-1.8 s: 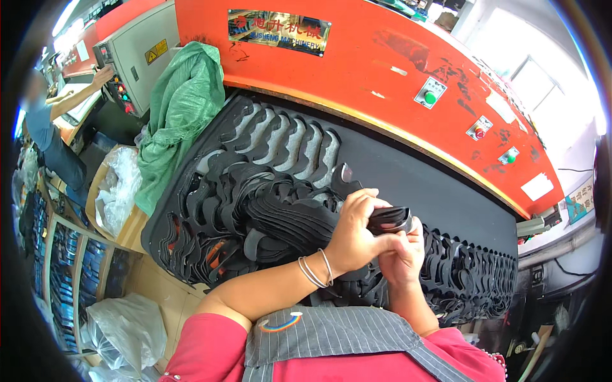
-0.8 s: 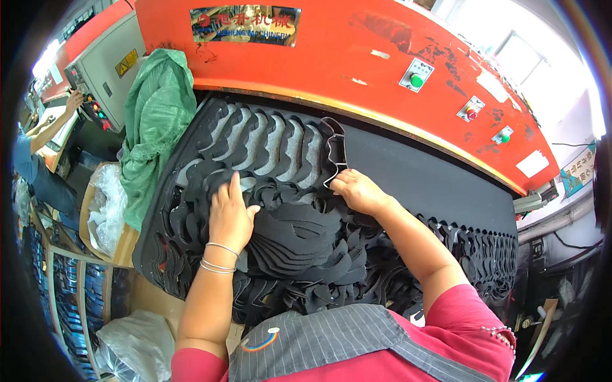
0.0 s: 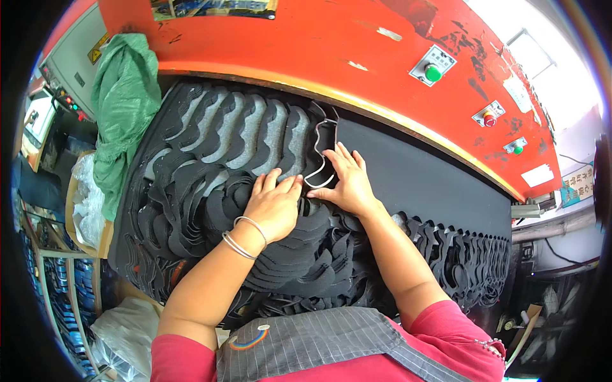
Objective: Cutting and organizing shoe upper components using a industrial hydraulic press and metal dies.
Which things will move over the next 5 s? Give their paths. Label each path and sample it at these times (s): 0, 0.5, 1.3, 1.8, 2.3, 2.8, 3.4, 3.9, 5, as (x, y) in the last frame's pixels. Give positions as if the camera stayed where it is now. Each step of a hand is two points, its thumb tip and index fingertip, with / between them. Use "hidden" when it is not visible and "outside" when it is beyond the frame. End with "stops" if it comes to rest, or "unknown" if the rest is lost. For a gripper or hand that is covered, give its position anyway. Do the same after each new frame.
curved metal cutting die: (322, 145) hidden hidden hidden (325, 138) (374, 138) (404, 252) (454, 257) (339, 154)
layered black fabric sheet with cutouts: (320, 199) (358, 165) (377, 167) (356, 173) (340, 211) (340, 211) (340, 211) (340, 211) (334, 210)
stack of black cut pieces: hidden hidden hidden hidden hidden (388, 163) (411, 284) (201, 197) (278, 232)
left hand: (293, 202)/(297, 178) (347, 113)/(344, 98) (368, 223)/(354, 218) (369, 226)/(353, 218) (338, 198)/(326, 175) (296, 211)/(283, 186) (421, 294)/(423, 267) (90, 257)/(130, 272) (309, 216)/(315, 192)
right hand: (310, 198)/(328, 151) (457, 136)/(481, 116) (401, 233)/(406, 206) (369, 241)/(377, 229) (327, 180)/(323, 168) (412, 132)/(403, 127) (438, 295)/(436, 284) (497, 291)/(495, 268) (329, 208)/(345, 164)

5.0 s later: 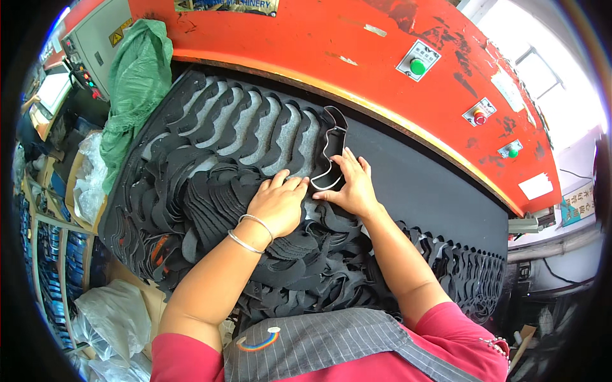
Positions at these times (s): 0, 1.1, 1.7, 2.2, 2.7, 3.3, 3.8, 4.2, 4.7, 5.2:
curved metal cutting die: (331, 148) hidden hidden (338, 122) (329, 141) (366, 212) (400, 241) (422, 206) (355, 147) (353, 151)
layered black fabric sheet with cutouts: (320, 199) (377, 150) (360, 167) (341, 177) (362, 204) stops
stack of black cut pieces: hidden hidden hidden hidden hidden (355, 216) (326, 222) (251, 198) (274, 220) hidden
left hand: (295, 203)/(303, 180) (419, 75)/(405, 85) (363, 211)/(345, 207) (350, 252)/(330, 243) (295, 190)/(297, 167) (392, 263)/(395, 218) (358, 244)/(350, 235) (189, 155)/(196, 131) (313, 187)/(317, 165) (317, 199)/(327, 181)
right hand: (316, 199)/(336, 157) (522, 138)/(531, 147) (363, 229)/(373, 215) (361, 268)/(366, 253) (314, 183)/(317, 178) (385, 247)/(390, 234) (412, 257)/(404, 246) (414, 255)/(418, 238) (340, 198)/(341, 182) (334, 200)/(355, 159)

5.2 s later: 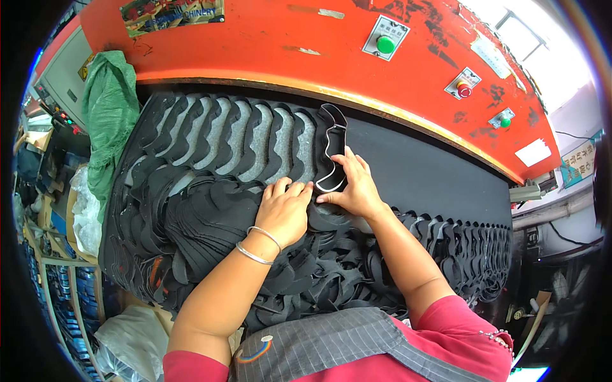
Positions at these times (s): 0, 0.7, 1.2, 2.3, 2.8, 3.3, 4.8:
curved metal cutting die: (332, 148) (334, 132) (334, 132) (334, 132) (330, 147) (392, 216) hidden
layered black fabric sheet with cutouts: (320, 201) (336, 180) (377, 146) (351, 178) (339, 223) stops
stack of black cut pieces: hidden hidden hidden hidden hidden (394, 220) (237, 322)
left hand: (301, 205)/(309, 185) (300, 160)/(302, 138) (394, 76)/(382, 79) (347, 252)/(328, 255) (309, 209)/(298, 187) (416, 247)/(399, 188) (141, 369)/(173, 379)
right hand: (319, 203)/(335, 157) (352, 164)/(367, 112) (517, 116)/(525, 122) (371, 273)/(368, 251) (322, 187)/(325, 182) (410, 225)/(416, 218) (343, 144)/(326, 126)

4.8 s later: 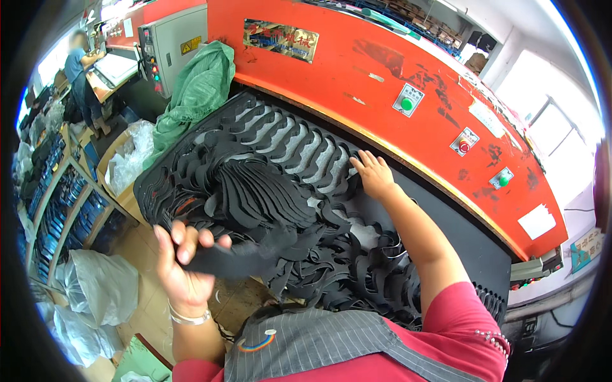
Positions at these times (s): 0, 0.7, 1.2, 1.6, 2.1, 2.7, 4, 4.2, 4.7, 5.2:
curved metal cutting die: hidden (419, 235) (419, 235) (404, 228) (374, 181) (368, 174) hidden hidden (376, 160) (365, 180)
layered black fabric sheet with cutouts: (330, 201) (330, 201) (330, 201) (330, 201) (330, 201) (351, 208) (389, 184) (384, 191) (379, 197) (358, 222)
stack of black cut pieces: (239, 258) (234, 252) (291, 253) (291, 233) (290, 227) hidden hidden hidden hidden hidden
thin black cut piece: (344, 174) (373, 202) (300, 257) (296, 233) hidden hidden hidden hidden hidden hidden
left hand: (153, 227)/(176, 242) (178, 230)/(201, 236) (275, 230)/(283, 223) (288, 215)/(278, 179) (338, 212)/(344, 203) (337, 212)/(345, 199) (376, 233)/(369, 213) (359, 240)/(364, 222) (350, 254)/(354, 242) (348, 225)/(339, 197)
right hand: (366, 174)/(356, 157) (378, 232)/(375, 215) (322, 287)/(322, 251) (371, 257)/(398, 235) (351, 218)/(370, 190) (349, 217)/(368, 187) (407, 221)/(415, 205) (368, 246)/(378, 229) (359, 265)/(372, 249) (352, 211)/(354, 207)

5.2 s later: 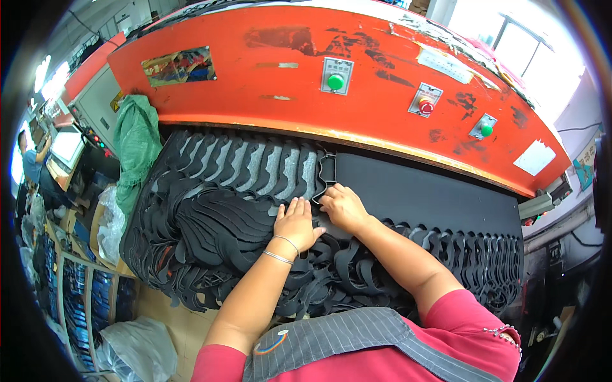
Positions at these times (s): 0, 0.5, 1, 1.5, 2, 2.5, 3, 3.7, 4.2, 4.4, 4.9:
curved metal cutting die: (326, 174) (366, 199) (404, 263) (415, 218) (411, 229) (411, 229) (411, 229) (377, 195) (344, 180) (347, 179) (350, 168)
stack of black cut pieces: hidden (362, 202) (339, 248) (191, 237) (276, 277) (275, 281) (274, 298) (291, 250) hidden hidden hidden
thin black cut piece: hidden hidden hidden (328, 186) (320, 177) (335, 260) (277, 297) (293, 250) hidden hidden hidden
left hand: (323, 228)/(305, 200) (363, 248)/(339, 195) (321, 242)/(339, 244) (120, 240)/(132, 239) (259, 253)/(247, 235) (252, 257)/(245, 243) (241, 277)/(232, 268) (295, 270)/(290, 253) (326, 236)/(323, 209) (333, 235)/(327, 207) (333, 215)/(326, 185)
right hand: (323, 211)/(324, 205) (377, 229)/(385, 216) (391, 260)/(387, 254) (387, 234)/(399, 225) (320, 166)/(331, 162) (332, 271)/(338, 258) (365, 245)/(381, 223) (356, 224)/(375, 196) (344, 220)/(348, 183) (347, 220)/(351, 185) (352, 202)/(353, 161)

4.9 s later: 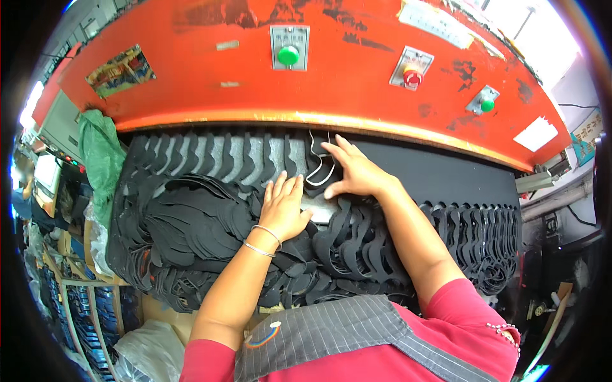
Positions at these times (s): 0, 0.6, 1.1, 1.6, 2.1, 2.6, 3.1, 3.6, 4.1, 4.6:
curved metal cutting die: (320, 159) hidden hidden hidden (312, 170) (340, 227) (385, 273) (452, 270) (358, 200) (335, 176)
layered black fabric sheet with cutouts: (311, 202) (327, 163) (323, 169) (321, 175) (313, 205) stops
stack of black cut pieces: hidden hidden hidden hidden hidden (360, 202) (391, 239) (379, 242) (277, 247) (259, 246)
left hand: (309, 210)/(298, 176) (321, 64)/(309, 75) (303, 222)/(302, 205) (296, 246)/(298, 235) (305, 219)/(293, 194) (355, 275)/(324, 212) (430, 304)/(415, 268) (393, 277)/(412, 274) (238, 245)/(201, 235) (331, 215)/(327, 205)
right hand: (328, 195)/(327, 147) (503, 80)/(517, 82) (336, 229)/(343, 204) (342, 257)/(349, 232) (319, 205)/(320, 198) (377, 253)/(389, 233) (433, 289)/(432, 282) (483, 262)/(477, 255) (364, 221)/(363, 214) (343, 214)/(352, 168)

